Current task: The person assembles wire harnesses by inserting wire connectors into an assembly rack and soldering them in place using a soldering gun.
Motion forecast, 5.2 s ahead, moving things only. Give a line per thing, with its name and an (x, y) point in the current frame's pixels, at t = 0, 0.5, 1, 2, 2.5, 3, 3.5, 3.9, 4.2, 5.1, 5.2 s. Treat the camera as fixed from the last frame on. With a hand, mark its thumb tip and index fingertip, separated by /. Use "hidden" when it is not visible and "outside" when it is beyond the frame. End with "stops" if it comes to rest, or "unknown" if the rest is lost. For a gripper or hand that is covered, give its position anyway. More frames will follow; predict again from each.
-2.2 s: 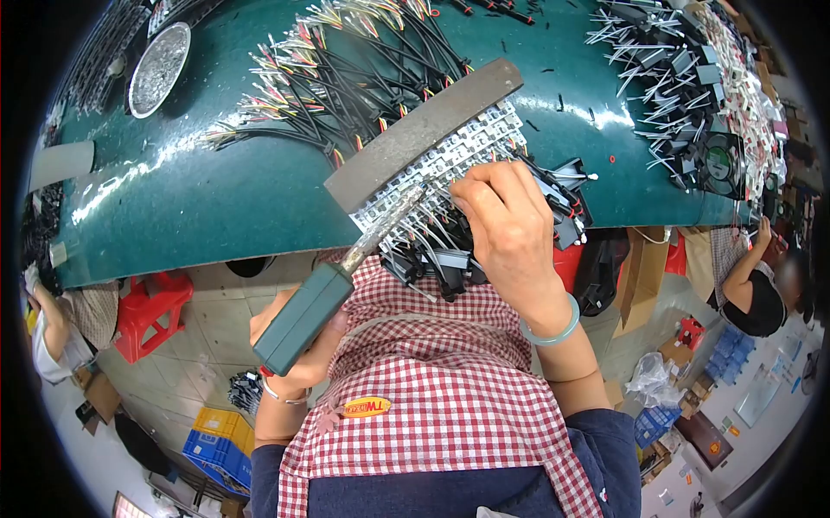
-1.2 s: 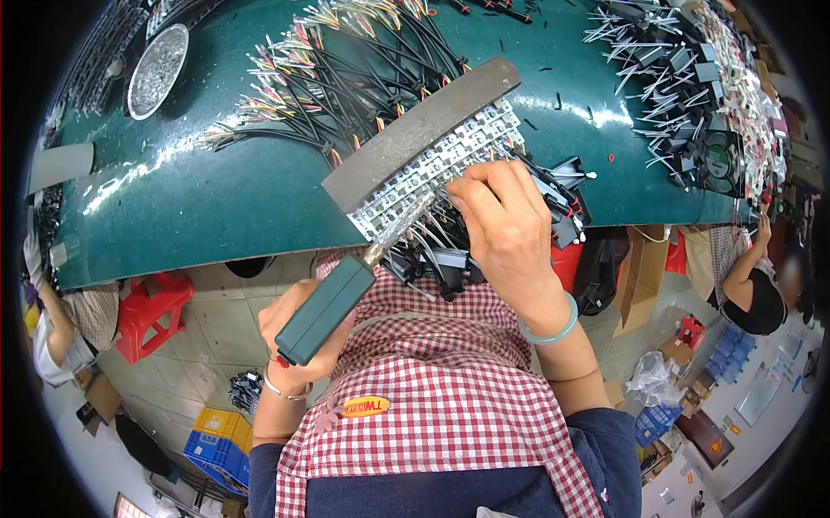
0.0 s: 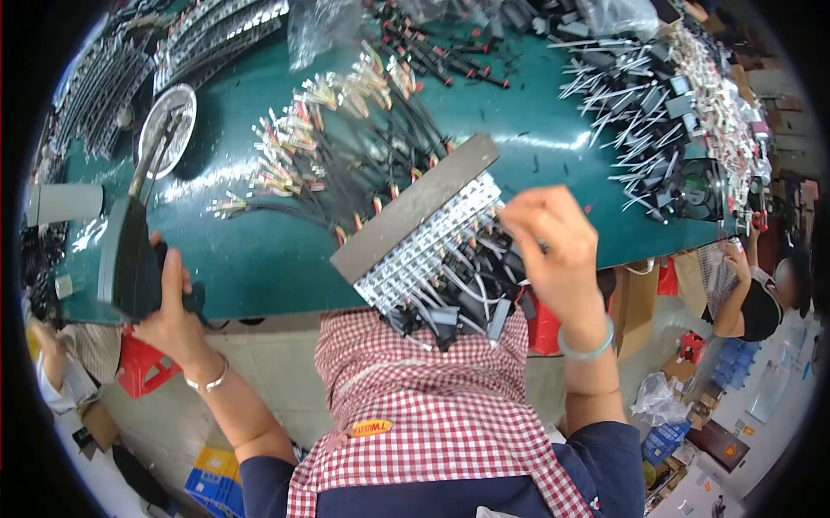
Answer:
dark green soldering gun: (131, 240) hidden (321, 197) (348, 261) (360, 264) (346, 267) (368, 273) (347, 309) (329, 358) (346, 363) (346, 363)
short black connector cable: hidden (489, 83) (428, 275) (416, 340) (402, 329) (410, 317) (425, 308) (435, 297) stops
right hand: (511, 219)/(509, 212) (502, 93)/(502, 77) (469, 300)/(462, 283) (417, 349)/(417, 315) (406, 332)/(397, 311) (411, 318)/(415, 309) (422, 309)/(428, 301) (435, 286)/(438, 278) stops

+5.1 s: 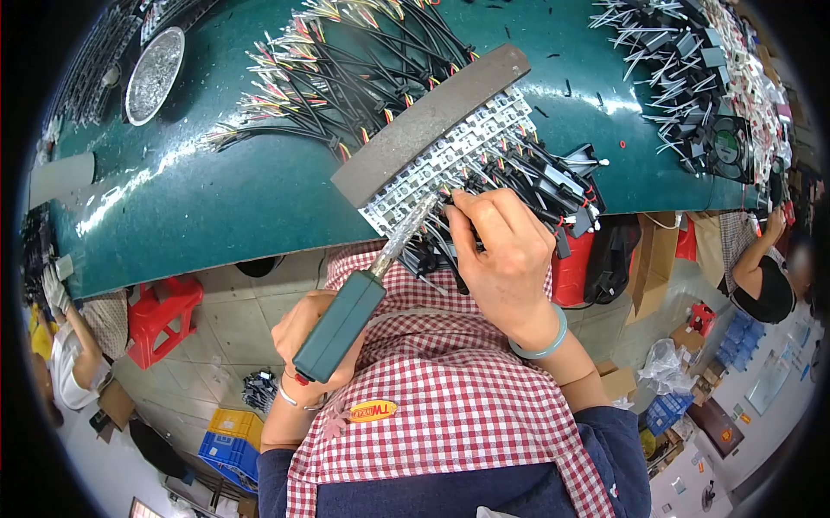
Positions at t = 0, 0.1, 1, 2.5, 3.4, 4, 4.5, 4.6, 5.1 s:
dark green soldering gun: (350, 308) (350, 308) (340, 314) (337, 322) (344, 317) (155, 342) (136, 194) (160, 196) (207, 203)
short black connector cable: (454, 220) (454, 220) (454, 221) (453, 221) (452, 222) (447, 247) (461, 227) stops
left hand: (363, 318)/(349, 298) (361, 318)/(349, 298) (355, 325)/(344, 304) (351, 331)/(345, 314) (353, 327)/(342, 311) (196, 298)/(159, 279) (182, 206)/(150, 182) (210, 211)/(175, 181) (275, 228)/(229, 184)
right hand: (457, 210)/(461, 201) (458, 210)/(461, 201) (455, 211)/(461, 198) (454, 211)/(457, 199) (452, 211)/(458, 201) (449, 215)/(453, 200) (532, 9)/(536, 9) outside (440, 31)/(418, 6)

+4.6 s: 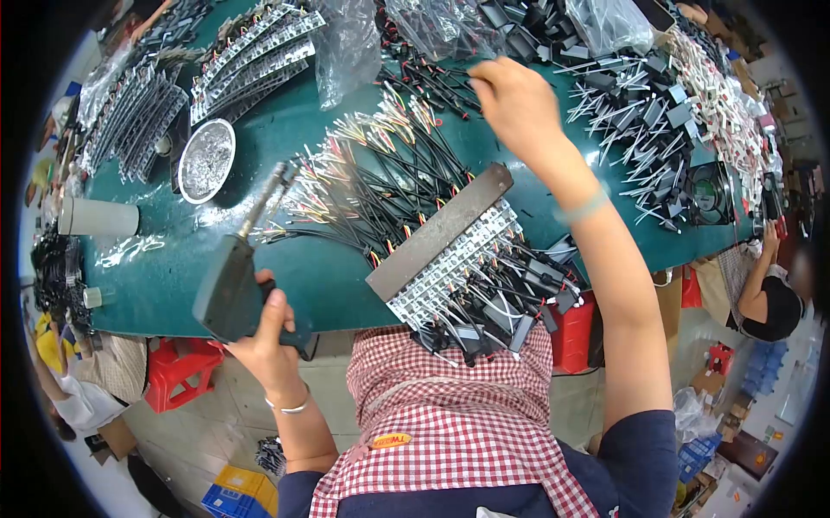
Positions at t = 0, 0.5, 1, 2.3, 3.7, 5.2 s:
dark green soldering gun: (232, 276) (274, 289) (353, 298) (357, 306) (353, 382) (348, 399)
short black connector cable: hidden (420, 187) (418, 351) (419, 360) (440, 321) (440, 320)
left hand: (274, 294)/(243, 266) (327, 313)/(291, 277) (401, 343)/(377, 297) (400, 355)/(375, 305) (375, 392)/(362, 376) (365, 401)/(358, 389)
right hand: (476, 85)/(476, 80) (439, 180)/(424, 162) (427, 349)/(416, 328) (415, 364)/(413, 345) (441, 315)/(446, 303) (442, 314)/(446, 303)

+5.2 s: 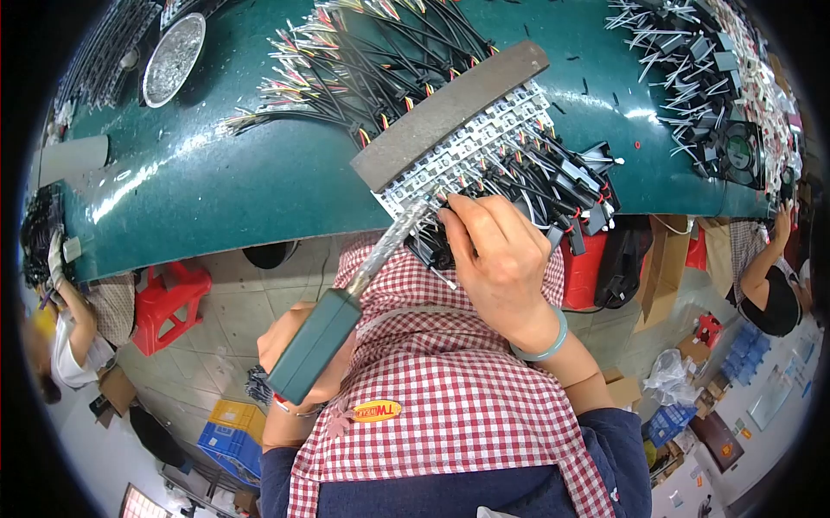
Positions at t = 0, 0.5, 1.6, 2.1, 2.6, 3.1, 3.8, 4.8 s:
dark green soldering gun: (324, 328) (332, 321) (322, 327) (339, 314) (328, 320) (334, 315) (327, 320) (328, 323)
short black connector cable: (447, 223) (446, 223) (446, 226) (460, 242) stops

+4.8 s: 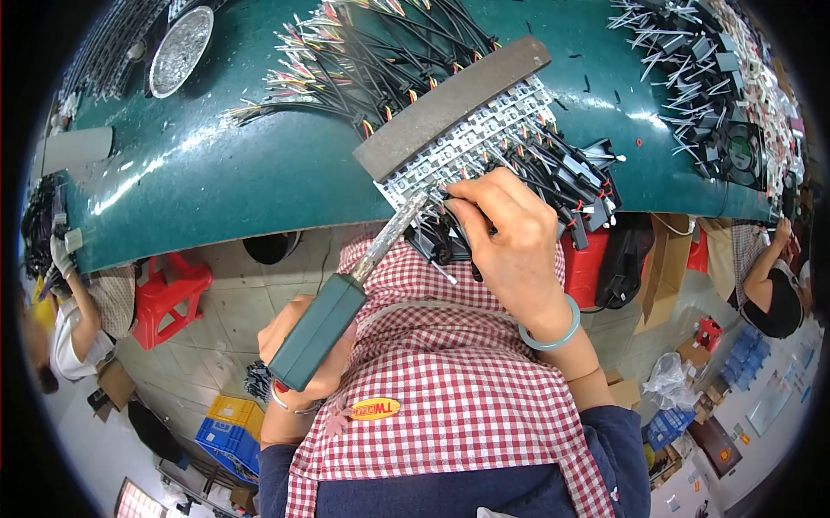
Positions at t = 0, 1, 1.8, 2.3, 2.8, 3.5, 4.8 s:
dark green soldering gun: (328, 313) (332, 316) (334, 314) (341, 312) (333, 320) (139, 134) (278, 179)
left hand: (345, 328)/(337, 309) (352, 325)/(337, 308) (354, 326)/(337, 309) (354, 326)/(339, 307) (348, 327)/(335, 313) (170, 146)/(159, 149) (357, 238)/(299, 163)

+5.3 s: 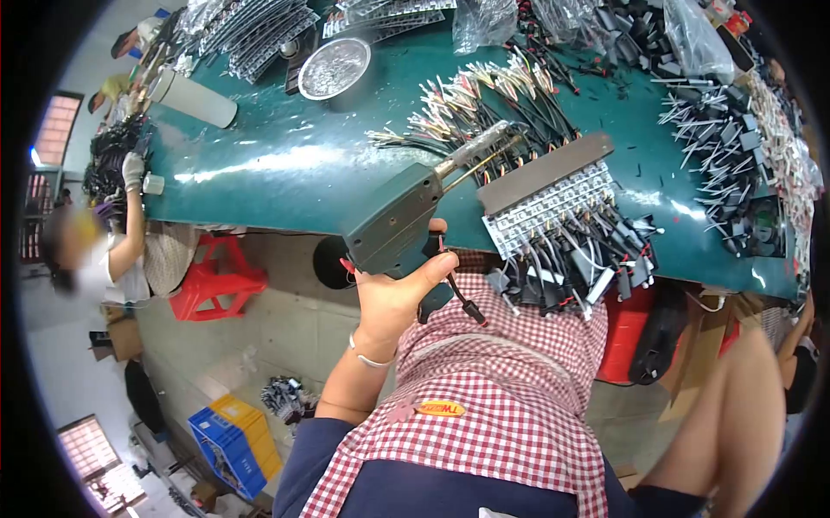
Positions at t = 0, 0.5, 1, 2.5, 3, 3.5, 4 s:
dark green soldering gun: (403, 214) (387, 209) (386, 205) (427, 223) (428, 227) (438, 235) (446, 230)
short black connector cable: (460, 297) (454, 283) (458, 278) (494, 274) (488, 275) (505, 292) (495, 287)
left hand: (447, 260)/(417, 210) (442, 250)/(411, 204) (444, 244)/(413, 201) (487, 270)/(454, 217) (472, 272)/(452, 223) (480, 274)/(464, 224) (471, 283)/(467, 231)
right hand: (743, 252)/(746, 235) (709, 236)/(710, 213) (707, 223)/(704, 193) (478, 290)/(481, 249) (491, 294)/(491, 269) stops

